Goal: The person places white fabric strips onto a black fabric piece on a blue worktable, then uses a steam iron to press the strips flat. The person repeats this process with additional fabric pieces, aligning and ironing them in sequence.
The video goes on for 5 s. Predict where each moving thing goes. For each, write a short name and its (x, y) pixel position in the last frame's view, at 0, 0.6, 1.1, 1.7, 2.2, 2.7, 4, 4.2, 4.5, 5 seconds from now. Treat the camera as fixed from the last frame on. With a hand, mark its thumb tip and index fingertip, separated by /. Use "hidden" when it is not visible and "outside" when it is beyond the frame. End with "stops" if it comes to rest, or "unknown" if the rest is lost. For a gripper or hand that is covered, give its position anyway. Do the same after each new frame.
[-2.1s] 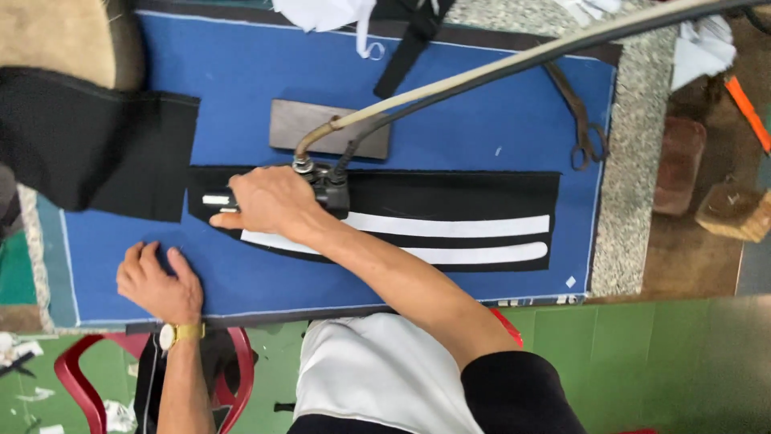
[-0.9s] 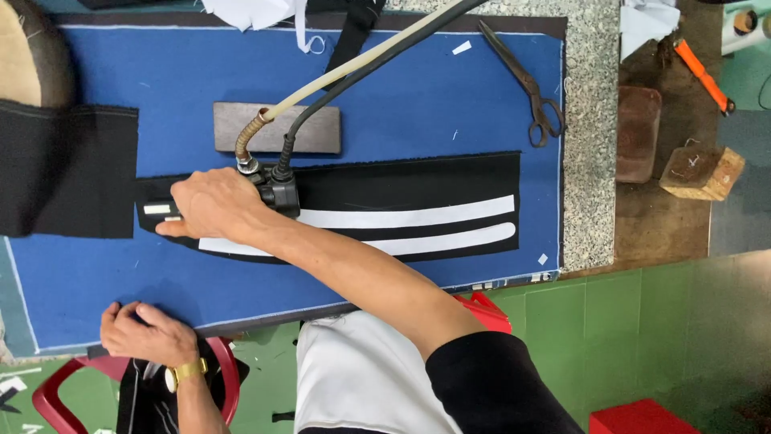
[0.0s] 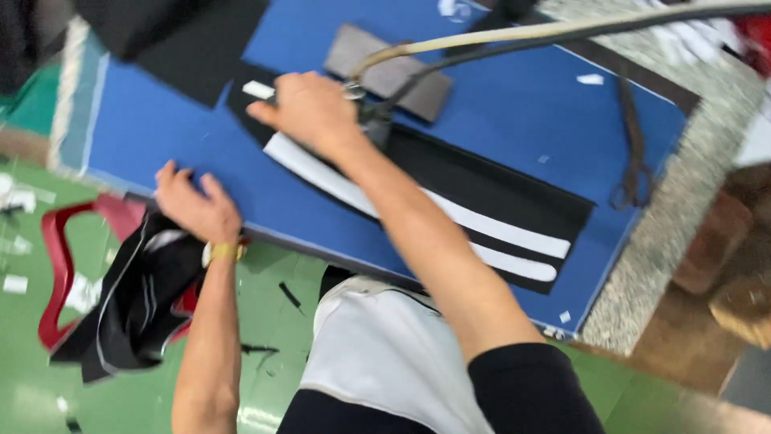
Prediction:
steam iron: (323, 115) (365, 156) (544, 251) (584, 265) (425, 200) (310, 127) (582, 260) (592, 262) (589, 261) (517, 231)
right hand: (250, 109)/(285, 106) (306, 148)/(343, 150) (503, 260)/(524, 255) (556, 277)/(566, 266) (375, 199)/(401, 192) (241, 114)/(289, 115) (553, 267)/(575, 273) (565, 271)/(592, 277) (559, 270)/(586, 273) (469, 241)/(488, 223)

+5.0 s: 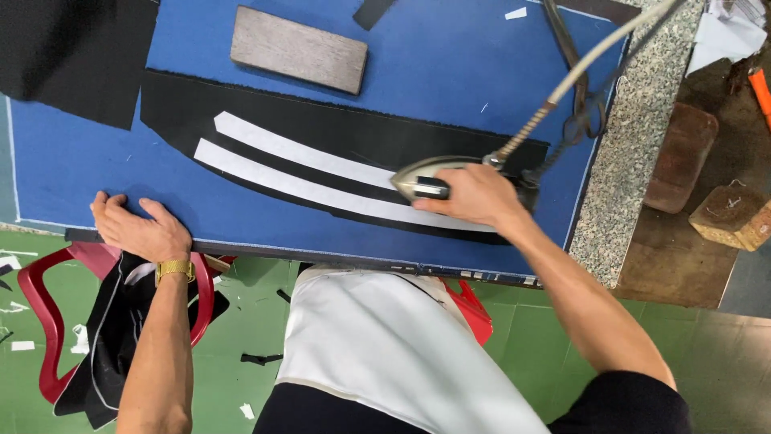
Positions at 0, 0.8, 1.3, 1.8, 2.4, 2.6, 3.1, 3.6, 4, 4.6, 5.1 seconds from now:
steam iron: (461, 188) (342, 164) (526, 201) (552, 198) (356, 159) (274, 124) (259, 120) (480, 175) (549, 185) (364, 158) (259, 119)
right hand: (414, 208)/(434, 187) (283, 184)/(319, 176) (487, 219)/(498, 205) (527, 219)/(558, 212) (302, 168)/(330, 161) (213, 136)/(248, 128) (180, 113)/(236, 120) (454, 144)/(468, 165) (546, 144)/(560, 174) (300, 159)/(331, 161) (173, 124)/(224, 115)

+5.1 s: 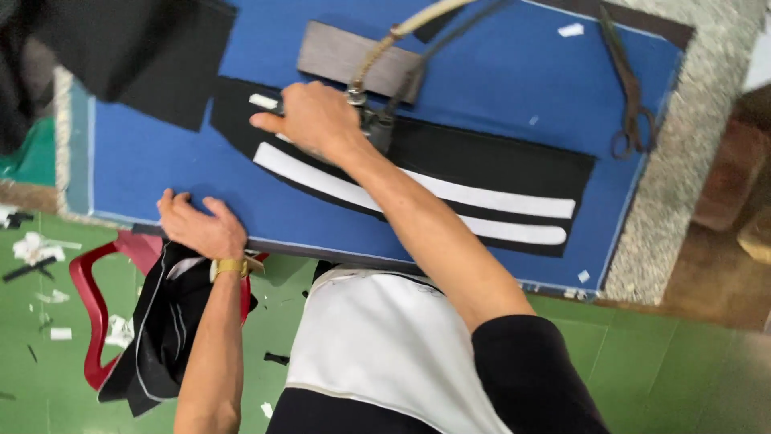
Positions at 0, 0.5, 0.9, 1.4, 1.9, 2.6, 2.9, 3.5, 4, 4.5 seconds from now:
steam iron: (328, 124) (482, 191) (622, 211) (538, 211) (356, 164) (350, 160) (480, 198) (584, 216) (585, 216) (614, 230)
gray rectangular pressing block: (360, 61) (360, 61) (360, 61) (360, 61) (360, 61) (360, 61) (361, 61) (395, 154) (294, 140) (399, 183)
left hand: (208, 198)/(189, 194) (210, 201)/(196, 195) (211, 201)/(196, 195) (208, 201)/(191, 193) (208, 197)/(188, 193) (275, 109)/(253, 77) (372, 105)/(380, 37) (402, 190)/(427, 138) (311, 174)/(326, 117) (407, 214)/(423, 166)
right hand: (254, 127)/(294, 120) (433, 178)/(454, 192) (618, 174)/(622, 201) (495, 219)/(512, 215) (294, 164)/(329, 166) (291, 165)/(322, 153) (423, 201)/(445, 198) (548, 210)/(567, 221) (545, 213)/(566, 222) (575, 218)/(599, 236)

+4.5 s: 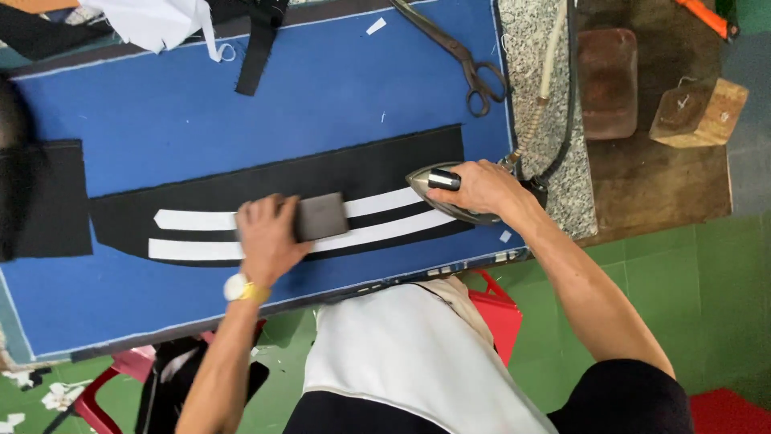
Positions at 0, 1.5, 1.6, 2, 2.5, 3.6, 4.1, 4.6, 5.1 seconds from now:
gray rectangular pressing block: (293, 222) (331, 80) stops
black garment piece with white pockets: (178, 383) (178, 383) (178, 383) (178, 383) outside outside outside (266, 364) (289, 393)
left hand: (304, 248)/(295, 200) (329, 291)/(330, 284) (302, 323)/(306, 315) outside (150, 432)/(147, 426) outside/(182, 420) outside (165, 419)/(147, 405) (260, 375)/(262, 364)

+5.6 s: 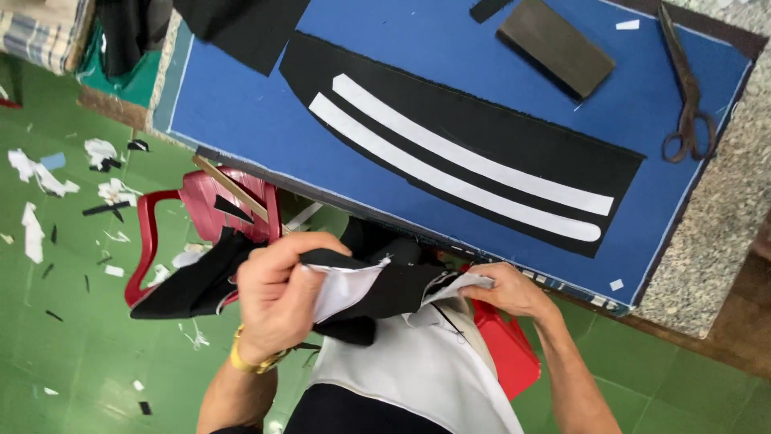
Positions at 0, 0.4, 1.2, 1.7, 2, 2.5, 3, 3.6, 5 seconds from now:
black garment piece with white pockets: (385, 289) (416, 206) (423, 203) (438, 208) (443, 209) (439, 208) (432, 206) (433, 205) hidden
left hand: (322, 251)/(348, 252) (291, 89)/(306, 94) (339, 118)/(335, 130) (348, 120)/(346, 130) (352, 125)/(347, 137) (353, 119)/(349, 131) (348, 121)/(342, 127) (351, 123)/(354, 132) (253, 106)/(231, 78)
right hand: (459, 293)/(459, 286) (587, 259)/(592, 249) (556, 221)/(557, 233) (564, 227)/(568, 242) (566, 230)/(568, 242) (564, 226)/(568, 239) (561, 230)/(560, 242) (553, 226)/(551, 236) (462, 235)/(452, 235)

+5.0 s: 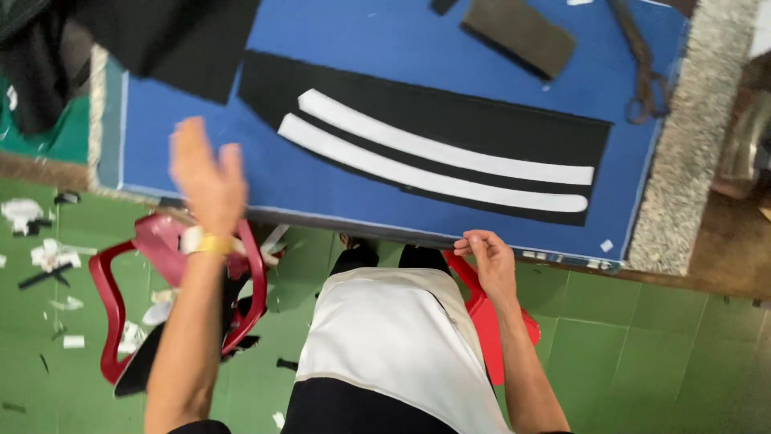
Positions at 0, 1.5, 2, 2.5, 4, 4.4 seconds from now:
steam iron: (747, 151) hidden outside outside (485, 137) (668, 138)
left hand: (230, 146)/(198, 121) (419, 131)/(394, 95) (420, 132)/(394, 98) (421, 131)/(398, 95) (274, 145)/(261, 131) (273, 143)/(261, 132)

